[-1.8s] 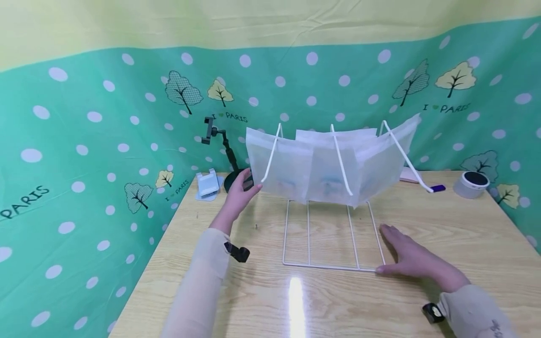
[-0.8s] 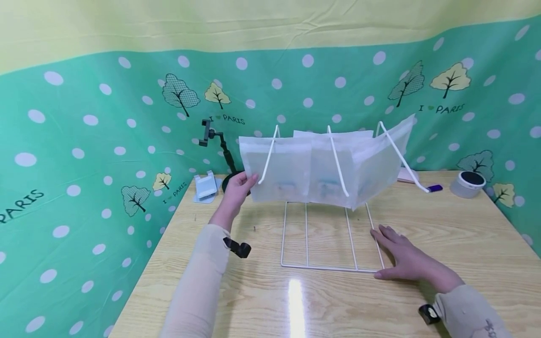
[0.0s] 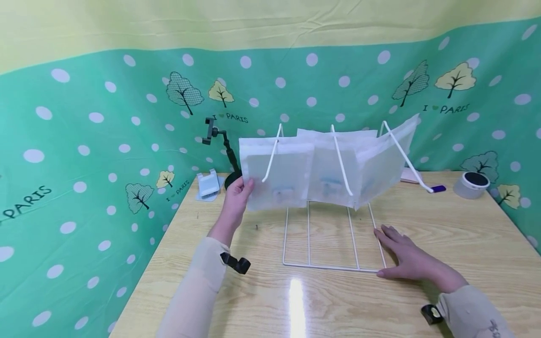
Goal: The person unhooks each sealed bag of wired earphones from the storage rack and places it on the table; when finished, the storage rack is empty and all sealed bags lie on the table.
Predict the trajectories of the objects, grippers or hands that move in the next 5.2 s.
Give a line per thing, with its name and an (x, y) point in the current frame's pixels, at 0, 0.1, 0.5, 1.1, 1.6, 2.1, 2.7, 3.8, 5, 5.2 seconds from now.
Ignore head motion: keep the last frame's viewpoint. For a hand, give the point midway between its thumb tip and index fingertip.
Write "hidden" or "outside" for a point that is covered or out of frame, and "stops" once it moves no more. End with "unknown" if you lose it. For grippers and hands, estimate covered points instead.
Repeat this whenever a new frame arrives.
white sealed earphone bag: (277, 175) (276, 176) (273, 184) (273, 198) (269, 210) (249, 207) (210, 206) (257, 230) (261, 233) (261, 233)
left hand: (250, 178) (250, 179) (247, 187) (244, 201) (234, 213) (209, 214) (177, 217) (230, 226) (249, 210) (269, 203)

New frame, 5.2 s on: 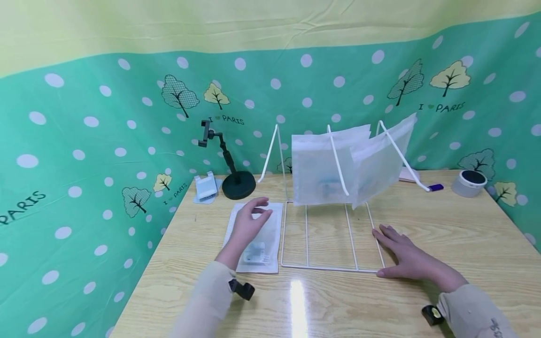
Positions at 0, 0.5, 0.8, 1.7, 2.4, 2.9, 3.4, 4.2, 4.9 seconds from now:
white sealed earphone bag: (325, 173) (325, 173) (324, 172) (325, 175) (326, 174) (328, 177) (331, 181) (335, 195) (339, 213)
left hand: (266, 205) (291, 184) (295, 180) (306, 176) (304, 181) (304, 183) (305, 187) (306, 201) (306, 220)

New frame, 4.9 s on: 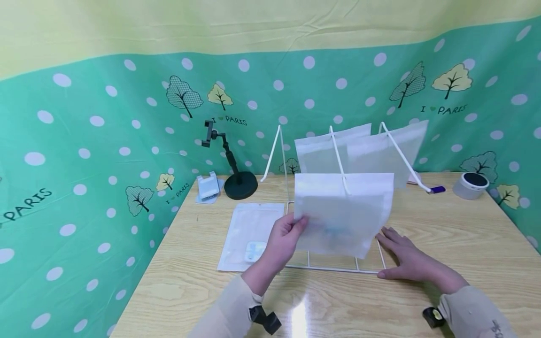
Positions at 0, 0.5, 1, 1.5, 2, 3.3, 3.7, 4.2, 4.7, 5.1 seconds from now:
white sealed earphone bag: (341, 213) (343, 226) (337, 223) (243, 195) (177, 197) (190, 235) (195, 237) stops
left hand: (308, 220) (307, 231) (294, 226) (208, 208) (148, 209) (164, 229) (170, 230) (173, 236) (174, 229) (210, 219)

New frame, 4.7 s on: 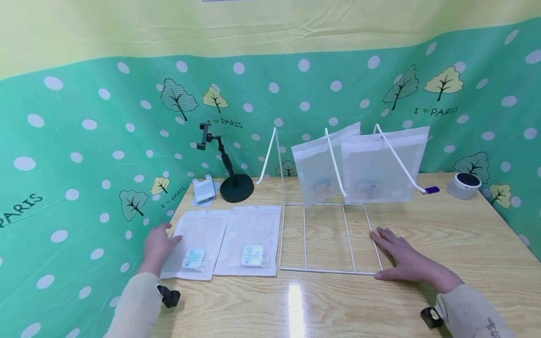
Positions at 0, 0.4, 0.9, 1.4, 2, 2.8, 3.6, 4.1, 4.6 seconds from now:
left hand: (170, 233) (206, 222) (262, 232) (293, 255) stops

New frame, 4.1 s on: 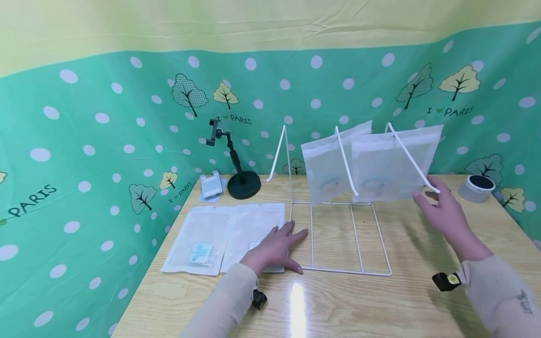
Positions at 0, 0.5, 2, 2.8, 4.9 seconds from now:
white sealed earphone bag: (394, 166) (393, 167) (404, 190) (422, 218) hidden
right hand: (422, 183) (418, 176) (428, 197) (448, 221) unknown

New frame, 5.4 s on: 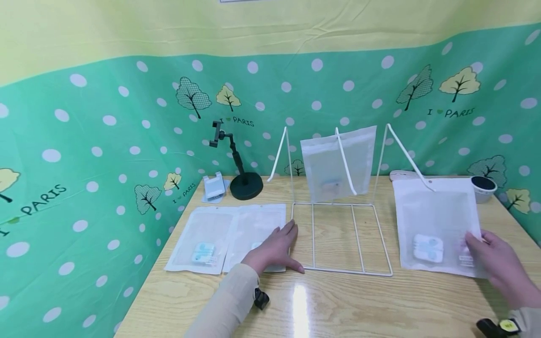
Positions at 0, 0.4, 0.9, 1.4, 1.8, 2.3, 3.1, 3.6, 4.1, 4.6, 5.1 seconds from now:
white sealed earphone bag: (440, 226) (428, 236) (420, 241) (410, 240) stops
white sealed earphone bag: (339, 165) (339, 165) (339, 165) (339, 165) (339, 165) (339, 165) (339, 165) (338, 167) (340, 170) (341, 176) (345, 183)
right hand: (472, 232) (461, 237) (455, 243) (443, 229) (411, 204) (381, 180) (364, 166) (363, 163) (360, 169) (367, 170) (369, 176)

